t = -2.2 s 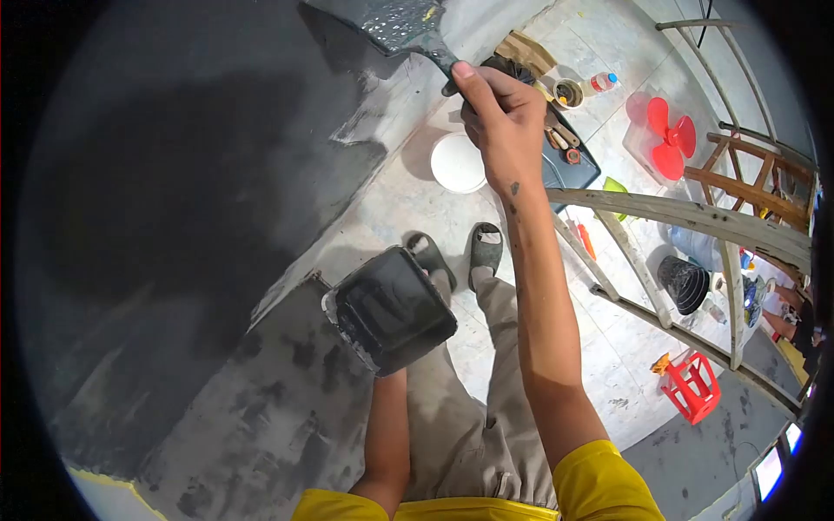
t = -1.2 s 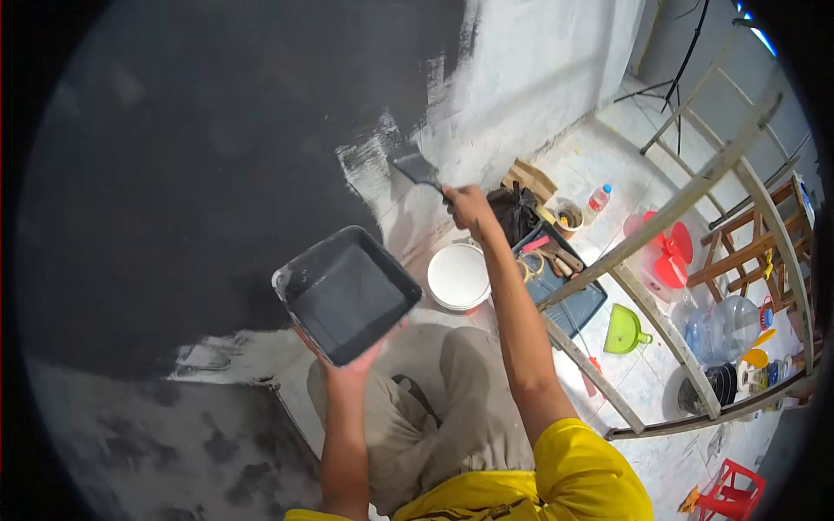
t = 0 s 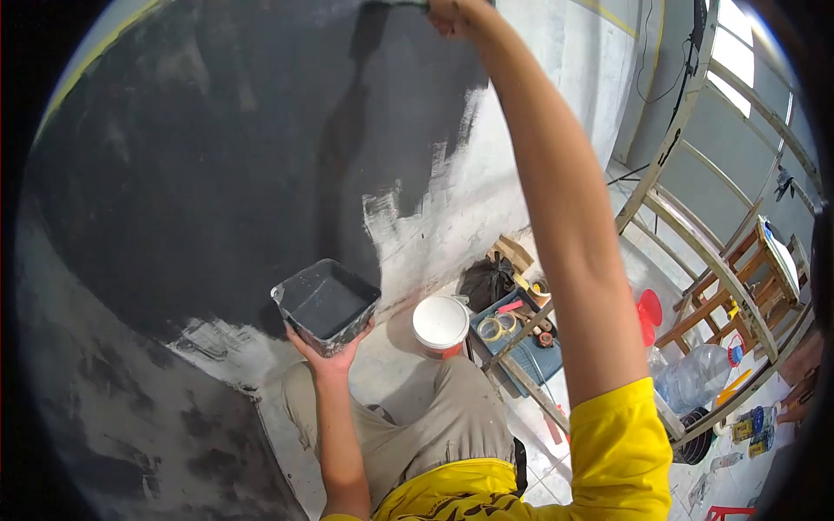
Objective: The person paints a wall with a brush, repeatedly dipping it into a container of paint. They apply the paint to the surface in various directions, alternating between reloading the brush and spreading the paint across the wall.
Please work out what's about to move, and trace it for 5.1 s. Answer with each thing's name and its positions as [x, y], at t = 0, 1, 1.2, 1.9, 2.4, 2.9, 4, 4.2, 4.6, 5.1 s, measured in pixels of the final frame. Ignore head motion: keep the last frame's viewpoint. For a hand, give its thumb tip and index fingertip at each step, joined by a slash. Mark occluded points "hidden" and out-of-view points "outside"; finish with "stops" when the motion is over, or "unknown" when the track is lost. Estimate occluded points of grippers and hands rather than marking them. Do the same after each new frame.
wide paintbrush: [407, 4] [456, 78] [456, 198] [472, 142] [487, 81] [475, 101] [373, 269] [381, 278] [385, 267] [383, 214]
square plastic paint container: [326, 307] [321, 300] [316, 296] [320, 291] [322, 290] [325, 287] [337, 290] [352, 292] [343, 287] [344, 282]
left hand: [285, 319]/[318, 290] [281, 317]/[308, 287] [282, 308]/[308, 281] [285, 305]/[311, 277] [286, 304]/[312, 276] [291, 300]/[317, 275] [298, 304]/[324, 280] [308, 299]/[335, 276] stops
right hand: [430, 28]/[432, 34] [475, 94]/[477, 112] [468, 194]/[471, 205] [485, 146]/[488, 158] [501, 98]/[501, 101] [503, 113]/[497, 114] [405, 259]/[399, 259] [407, 266]/[405, 265] [418, 265]/[419, 270] [399, 231]/[399, 229]

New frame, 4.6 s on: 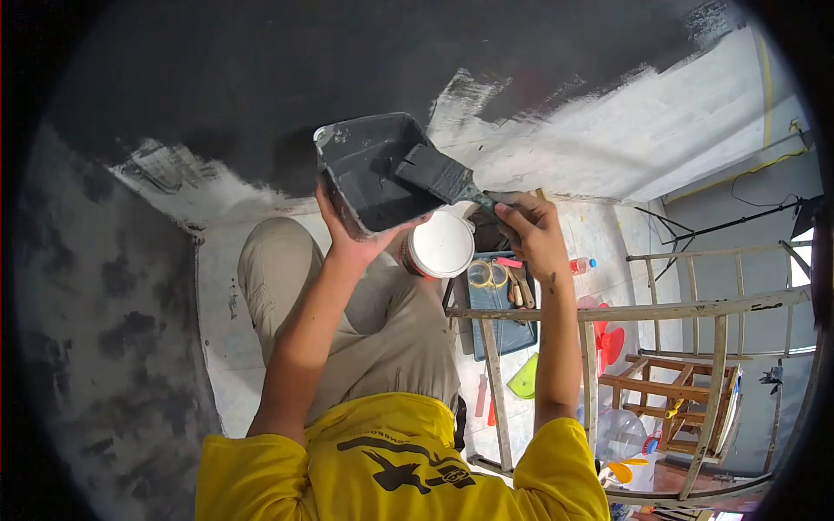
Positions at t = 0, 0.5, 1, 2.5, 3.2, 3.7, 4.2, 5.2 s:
wide paintbrush: [453, 181] [484, 110] [516, 78] [434, 142] [542, 98] [397, 185] [509, 68] [393, 105]
square plastic paint container: [378, 175] [382, 166] [322, 180] [248, 163] [245, 163] [247, 166] [250, 167] [276, 166]
left hand: [318, 175]/[381, 149] [319, 171]/[370, 145] [256, 198]/[317, 148] [165, 196]/[248, 118] [165, 194]/[240, 124] [171, 196]/[246, 130] [176, 198]/[246, 127] [187, 192]/[277, 129]
right hand: [500, 207]/[496, 213] [493, 145]/[491, 140] [520, 108]/[508, 115] [439, 162]/[433, 177] [551, 130]/[534, 138] [403, 194]/[399, 202] [509, 81]/[488, 90] [479, 114]/[503, 155]

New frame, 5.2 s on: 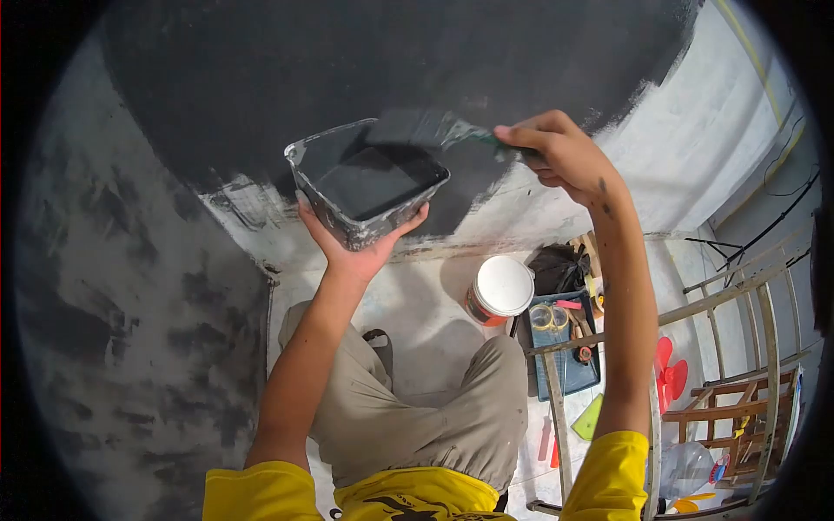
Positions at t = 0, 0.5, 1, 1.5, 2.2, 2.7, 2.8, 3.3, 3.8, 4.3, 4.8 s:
wide paintbrush: [446, 130] [440, 146] [484, 147] [484, 107] [449, 280] [480, 241] [515, 176] [505, 203] [520, 241] [574, 234] [577, 238]
square plastic paint container: [366, 182] [377, 187] [344, 176] [335, 179] [346, 174] [365, 181] [362, 182] [351, 182] [388, 187] [422, 197] [451, 223]
left hand: [298, 192]/[366, 158] [306, 190]/[379, 159] [287, 192]/[342, 156] [284, 198]/[334, 160] [298, 178]/[342, 147] [313, 187]/[358, 157] [307, 192]/[355, 159] [287, 195]/[344, 157] [328, 196]/[392, 173] [353, 203]/[428, 186] [407, 211]/[462, 216]
right hand: [499, 130]/[520, 155] [487, 143]/[513, 165] [491, 179]/[488, 190] [487, 154]/[482, 170] [454, 294]/[451, 311] [488, 265]/[485, 273] [520, 212]/[510, 225] [513, 223]/[507, 239] [525, 267]/[504, 284] [578, 270]/[564, 281] [581, 282]/[579, 276]

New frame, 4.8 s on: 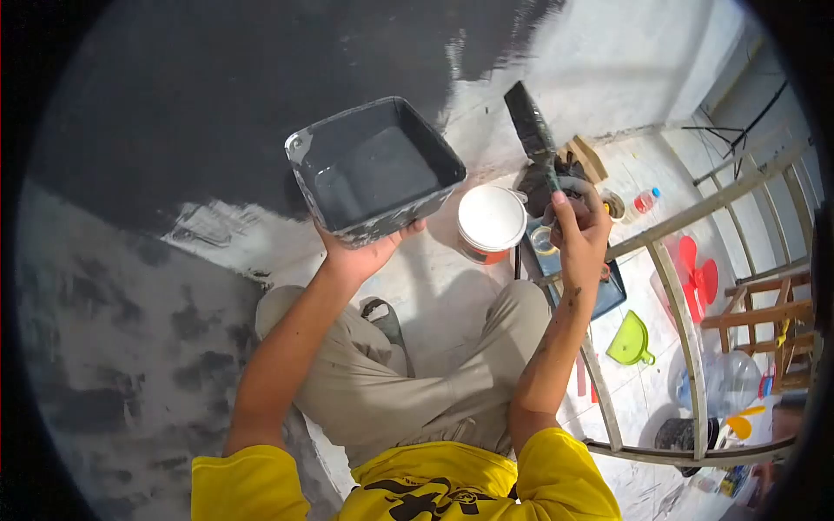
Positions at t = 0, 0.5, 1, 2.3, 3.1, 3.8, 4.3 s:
wide paintbrush: [537, 141] [470, 238] [474, 245] [479, 94] [486, 89] [489, 71] [498, 103]
square plastic paint container: [374, 171] [424, 228] [432, 250] [316, 158] [301, 163] stops
left hand: [319, 177]/[384, 159] [410, 241]/[439, 219] [393, 230]/[433, 223] [273, 179]/[317, 145] [255, 187]/[299, 149] [246, 189]/[296, 152] [246, 192]/[292, 154]
right hand: [557, 195]/[556, 188] [522, 263]/[525, 245] [525, 268]/[528, 251] [487, 103]/[503, 106] [486, 92]/[500, 99] [501, 88]/[500, 87] [505, 108]/[509, 116]

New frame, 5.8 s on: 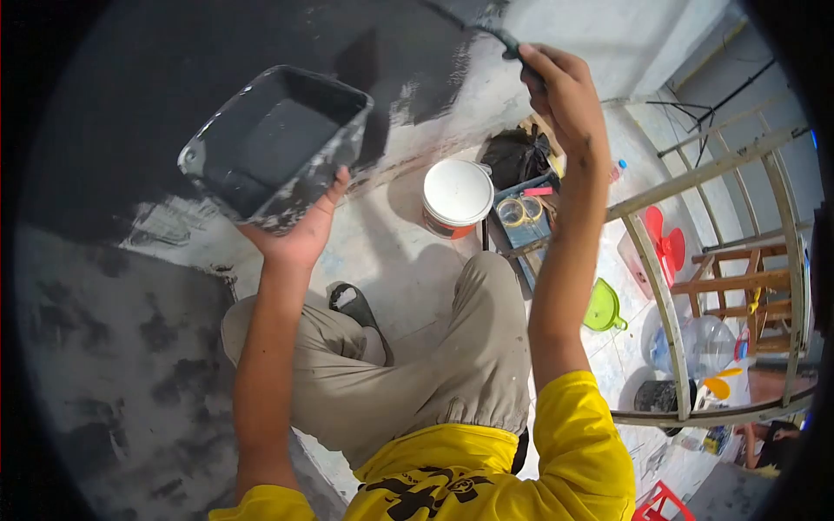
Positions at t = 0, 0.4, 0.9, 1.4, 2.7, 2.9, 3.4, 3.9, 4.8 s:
wide paintbrush: [482, 30] [368, 135] [378, 125] [442, 100] [402, 140] [409, 140] [394, 124] [402, 131] [416, 118]
square plastic paint container: [276, 148] [309, 155] [324, 153] [271, 143] [271, 144] [280, 144] [335, 142] [347, 153] [238, 162]
left hand: [226, 179]/[274, 135] [231, 184]/[313, 137] [240, 178]/[323, 136] [205, 183]/[265, 127] [203, 185]/[264, 128] [213, 178]/[273, 129] [251, 165]/[337, 124] [260, 168]/[337, 132] [200, 195]/[231, 152]
right hand: [521, 48]/[511, 60] [433, 113]/[453, 124] [440, 111]/[453, 119] [468, 131]/[465, 142] [417, 157]/[418, 165] [430, 152]/[427, 163] [456, 110]/[469, 111] [464, 122]/[468, 125] [430, 139]/[427, 150]

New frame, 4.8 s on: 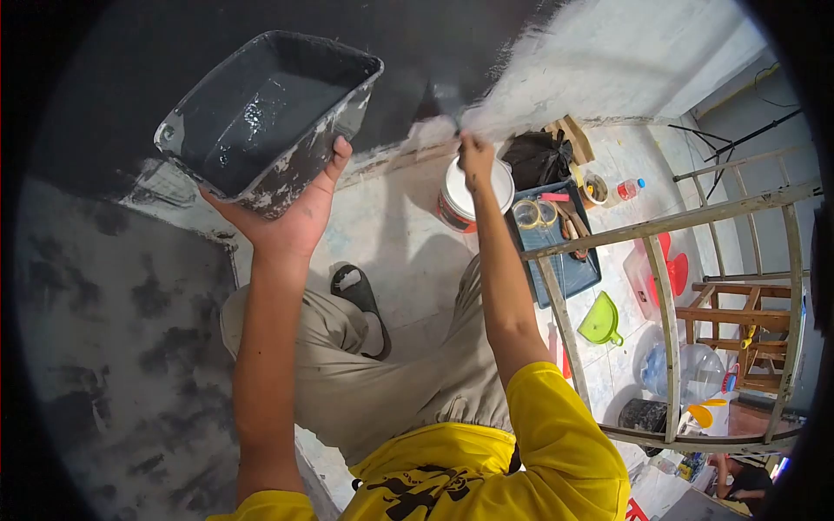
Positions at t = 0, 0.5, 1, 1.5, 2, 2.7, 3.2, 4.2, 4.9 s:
wide paintbrush: [451, 106] [496, 155] [525, 275] [516, 220] [466, 232] [460, 221] [448, 200] [538, 146] [560, 33]
square plastic paint container: [270, 121] [280, 103] [293, 248] [304, 204] [332, 240] [333, 234] [360, 211] [445, 149] [443, 112]
left hand: [220, 153]/[263, 108] [192, 152]/[268, 99] [257, 280]/[295, 251] [270, 230]/[307, 206] [295, 244]/[317, 221] [295, 248]/[317, 229] [285, 209]/[333, 186] [400, 130]/[454, 128] [420, 94]/[447, 100]
right hand: [462, 130]/[457, 140] [512, 195]/[500, 204] [523, 318]/[516, 335] [514, 262]/[503, 279] [477, 265]/[477, 279] [474, 247]/[475, 273] [509, 249]/[502, 232] [577, 220]/[581, 181] [580, 68]/[577, 47]

